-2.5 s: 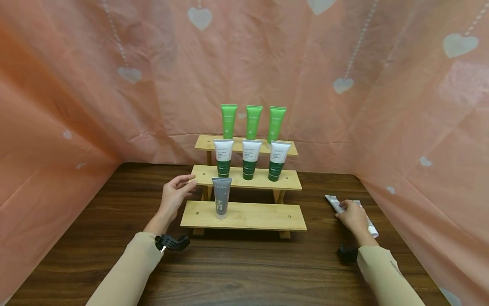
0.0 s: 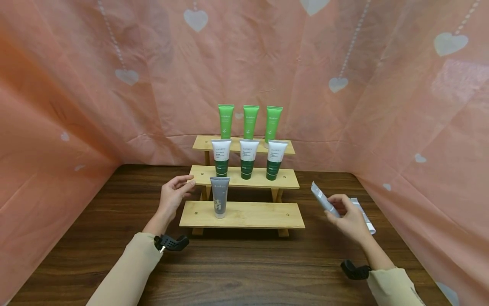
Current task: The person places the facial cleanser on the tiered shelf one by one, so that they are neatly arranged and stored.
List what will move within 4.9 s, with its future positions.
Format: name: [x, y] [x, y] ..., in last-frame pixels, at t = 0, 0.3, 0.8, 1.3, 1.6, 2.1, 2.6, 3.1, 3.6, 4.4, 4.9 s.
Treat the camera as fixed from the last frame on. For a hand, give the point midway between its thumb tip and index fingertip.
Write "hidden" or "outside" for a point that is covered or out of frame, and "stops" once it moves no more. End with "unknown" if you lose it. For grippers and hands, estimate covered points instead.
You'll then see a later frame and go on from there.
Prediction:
gray facial cleanser tube: [325, 201] [320, 200] [305, 199] [280, 199] [269, 198] [253, 196] stops
right hand: [331, 207] [325, 203] [310, 199] [286, 197] [276, 196] [259, 193] [256, 193] [258, 196] [286, 200] [335, 202] [356, 203]

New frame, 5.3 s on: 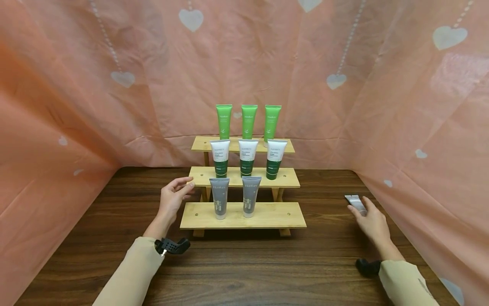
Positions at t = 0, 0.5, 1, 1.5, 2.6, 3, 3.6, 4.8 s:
gray facial cleanser tube: [361, 210] [358, 210] [356, 209] [353, 209] [346, 200] [344, 197] [337, 195] [310, 192]
right hand: [361, 201] [359, 201] [359, 209] [359, 209] [351, 202] [347, 198] [341, 191] [316, 189]

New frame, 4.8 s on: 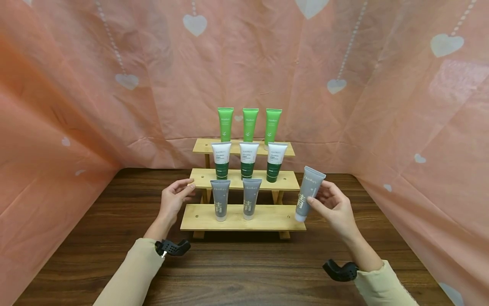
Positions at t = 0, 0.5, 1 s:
gray facial cleanser tube: [308, 194] [292, 200] [279, 200]
right hand: [315, 191] [299, 196] [287, 197]

